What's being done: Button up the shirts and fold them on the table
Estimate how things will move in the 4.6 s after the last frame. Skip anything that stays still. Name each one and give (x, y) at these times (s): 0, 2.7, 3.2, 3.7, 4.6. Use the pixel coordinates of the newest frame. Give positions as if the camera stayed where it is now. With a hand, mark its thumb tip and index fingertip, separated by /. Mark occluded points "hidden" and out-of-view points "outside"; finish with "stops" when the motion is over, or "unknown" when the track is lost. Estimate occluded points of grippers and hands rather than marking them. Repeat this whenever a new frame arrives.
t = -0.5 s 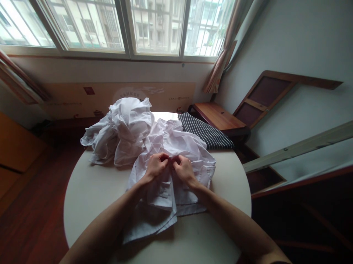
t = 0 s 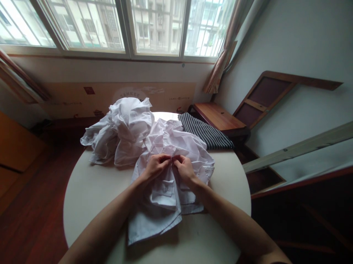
white shirt: (171, 172) hidden (131, 122) (130, 120) (130, 120)
black shirt with white stripes: (205, 133) (205, 133) (205, 133) (199, 134) (188, 147)
right hand: (172, 160)/(171, 160) (172, 166)/(170, 158) (189, 145)/(191, 139) (194, 145)/(200, 141) (201, 137)/(201, 137)

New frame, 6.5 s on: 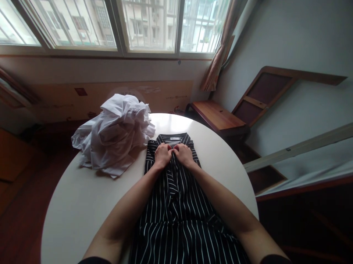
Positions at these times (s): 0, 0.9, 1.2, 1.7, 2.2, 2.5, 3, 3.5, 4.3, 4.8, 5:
left hand: (171, 150)/(171, 150) (170, 148)/(170, 147) (171, 149)/(171, 147) (171, 150)/(169, 150) (172, 148)/(173, 147) (171, 148)/(172, 146) (168, 146)/(166, 146) (167, 139)/(166, 140) (170, 151)/(170, 151) stops
right hand: (174, 149)/(174, 151) (173, 147)/(172, 148) (173, 146)/(173, 147) (173, 146)/(172, 147) (174, 147)/(172, 147) (172, 146)/(172, 147) (176, 143)/(175, 146) (175, 167)/(175, 158) (178, 150)/(174, 147) (173, 151)/(172, 152) (173, 151)/(172, 152)

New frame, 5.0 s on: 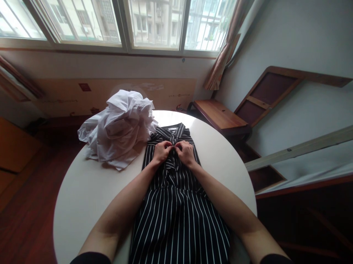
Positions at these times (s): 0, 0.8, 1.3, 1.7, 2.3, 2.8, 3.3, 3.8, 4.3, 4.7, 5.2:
black shirt with white stripes: (176, 191) (177, 193) (179, 196) (180, 195) (178, 193) (178, 193) (178, 193) (177, 190) (176, 176) (174, 169) (177, 182)
left hand: (173, 146)/(173, 146) (173, 148)/(173, 147) (175, 155)/(174, 154) (158, 163)/(148, 166) (174, 162)/(174, 162) (175, 157)/(175, 158) (177, 157)/(178, 158) (162, 152)/(163, 151) (166, 191)/(154, 187) (156, 176)/(152, 171) (155, 246)/(148, 240)
right hand: (176, 147)/(175, 148) (176, 145)/(176, 148) (177, 171)/(178, 169) (199, 158)/(204, 163) (177, 162)/(176, 163) (178, 157)/(177, 158) (177, 156)/(176, 157) (180, 173)/(180, 164) (193, 156)/(189, 156) (177, 167)/(173, 155) (197, 187)/(207, 192)

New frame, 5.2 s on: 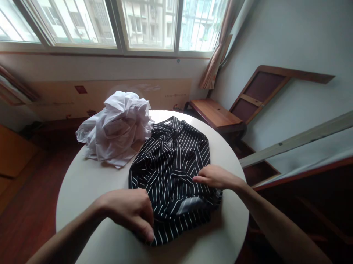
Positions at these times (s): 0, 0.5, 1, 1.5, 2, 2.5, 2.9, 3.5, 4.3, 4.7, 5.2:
black shirt with white stripes: (173, 176) (171, 184) stops
left hand: (154, 232)/(148, 228) (168, 168)/(160, 165) (172, 157)/(170, 159) (170, 156)/(170, 157) (170, 154)/(171, 155) (169, 154)/(171, 154) (157, 147)/(158, 149) (168, 170)/(160, 163) (167, 161)/(168, 161) stops
right hand: (193, 180)/(202, 185) (186, 163)/(189, 168) (177, 154)/(176, 155) (174, 156)/(173, 157) (175, 154)/(174, 156) (171, 155)/(170, 156) (179, 153)/(178, 153) (192, 162)/(188, 162) (171, 162)/(170, 161) stops

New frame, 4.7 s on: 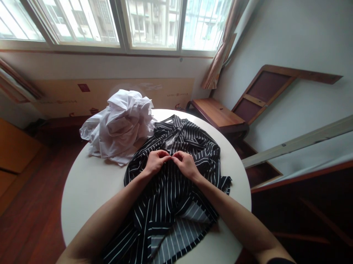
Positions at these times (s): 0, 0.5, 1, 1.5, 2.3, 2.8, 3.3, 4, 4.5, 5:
black shirt with white stripes: (172, 183) (172, 183) (172, 182) (173, 175) (173, 177) stops
left hand: (172, 157)/(170, 158) (172, 158)/(171, 158) (172, 157)/(174, 157) (155, 139)/(158, 139) (165, 155)/(170, 152) (166, 151)/(167, 151) (169, 152)/(172, 152) (158, 148)/(159, 144) (159, 158)/(163, 156) (166, 152)/(167, 155)
right hand: (173, 158)/(172, 159) (172, 158)/(173, 159) (171, 157)/(172, 160) (187, 135)/(187, 139) (171, 154)/(169, 154) (171, 151)/(170, 153) (171, 150)/(170, 152) (184, 147)/(185, 144) (170, 157)/(171, 159) (167, 159)/(164, 158)

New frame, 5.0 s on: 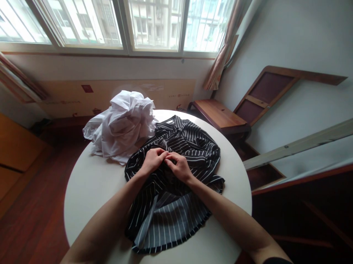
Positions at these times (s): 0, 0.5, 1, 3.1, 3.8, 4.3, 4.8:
black shirt with white stripes: (173, 178) (172, 179) (172, 179) (168, 182) (137, 141) (124, 124) (122, 126)
right hand: (167, 159)/(165, 158) (169, 155)/(167, 155) (171, 154)/(171, 155) (165, 193)/(160, 185) (170, 168)/(168, 165) (182, 156)/(181, 155) (188, 192)/(176, 161)

